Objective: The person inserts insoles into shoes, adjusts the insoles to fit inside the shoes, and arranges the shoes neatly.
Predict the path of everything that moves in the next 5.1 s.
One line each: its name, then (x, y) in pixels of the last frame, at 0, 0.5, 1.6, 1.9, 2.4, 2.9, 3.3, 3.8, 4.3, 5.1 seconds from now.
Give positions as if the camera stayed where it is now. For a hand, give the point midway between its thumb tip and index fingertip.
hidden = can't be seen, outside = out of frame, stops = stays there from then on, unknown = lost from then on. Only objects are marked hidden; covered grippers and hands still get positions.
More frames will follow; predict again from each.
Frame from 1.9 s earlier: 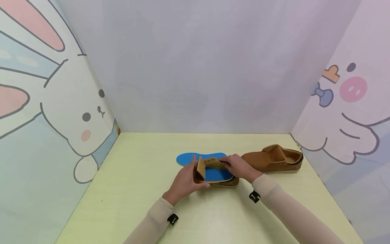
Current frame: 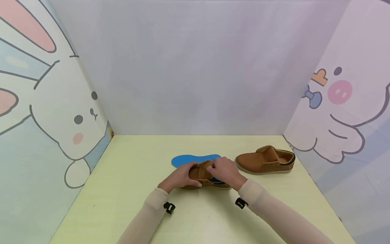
brown leather shoe: (203, 177) (203, 176) (203, 175) (202, 175) (202, 176) (201, 177) (201, 178) (210, 164) (235, 132) (251, 133)
left hand: (202, 176) (201, 176) (201, 175) (202, 175) (195, 173) (177, 170) (169, 170) (167, 171) stops
right hand: (214, 173) (216, 170) (211, 167) (211, 172) (211, 175) (214, 180) (214, 179) (226, 163) (251, 133) (263, 132)

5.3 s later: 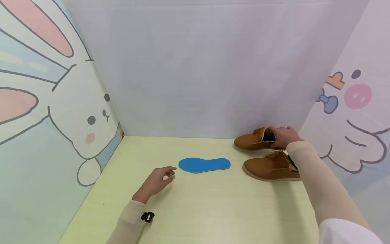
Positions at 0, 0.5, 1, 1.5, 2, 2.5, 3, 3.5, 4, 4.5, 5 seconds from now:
right hand: (272, 138) (273, 141) (277, 140) (280, 141) (283, 141) (283, 131) (274, 154) (283, 166) (286, 164) (284, 167) (283, 167)

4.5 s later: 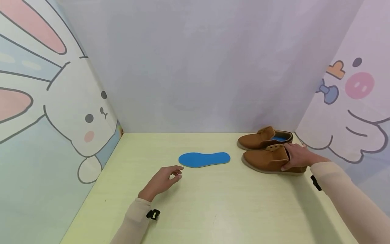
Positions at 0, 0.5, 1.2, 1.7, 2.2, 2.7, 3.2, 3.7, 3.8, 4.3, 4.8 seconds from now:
brown leather shoe: (273, 160) (272, 161) (250, 163) (227, 168) (212, 176) (211, 179) (213, 180) (214, 180) (214, 180) stops
left hand: (181, 175) (181, 175) (182, 175) (181, 175) (180, 176) (185, 175) (212, 173) (212, 174) (210, 173) (195, 176) (196, 176)
right hand: (284, 161) (283, 160) (260, 162) (238, 170) (221, 177) (218, 180) (219, 177) stops

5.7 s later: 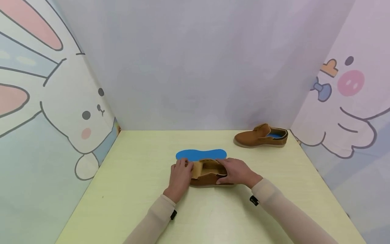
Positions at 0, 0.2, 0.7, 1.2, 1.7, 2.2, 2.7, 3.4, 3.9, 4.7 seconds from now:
blue insole: (201, 155) (201, 155) (201, 155) (201, 155) (201, 155) (201, 155) (201, 155) (201, 155) (205, 153) (209, 151)
left hand: (191, 172) (198, 170) (200, 177) (205, 177) (206, 179) (206, 175) stops
right hand: (217, 173) (216, 173) (216, 174) (215, 171) (216, 165) (216, 165) (214, 162) (212, 153) (220, 156) (218, 155)

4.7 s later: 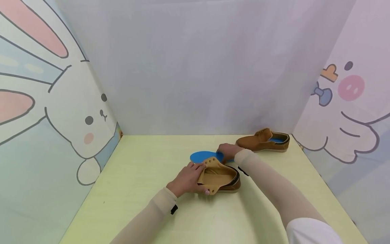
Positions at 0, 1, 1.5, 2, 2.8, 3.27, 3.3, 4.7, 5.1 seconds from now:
blue insole: (210, 155) (222, 149) (227, 151) (225, 169) (220, 174) (217, 175) (217, 175) (210, 177) (209, 177)
right hand: (219, 160) (231, 152) (241, 153) (243, 164) (236, 170) (230, 173) (230, 174) (219, 179) (216, 179)

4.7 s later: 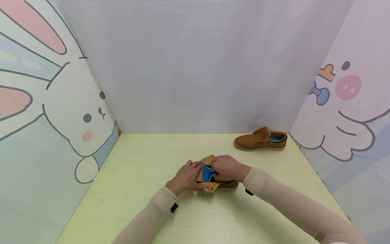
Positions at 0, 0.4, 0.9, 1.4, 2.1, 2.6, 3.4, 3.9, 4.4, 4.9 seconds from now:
right hand: (218, 177) (215, 177) (213, 178) (211, 179) (210, 180) (209, 181) (208, 180) (210, 183) (213, 185) (221, 184)

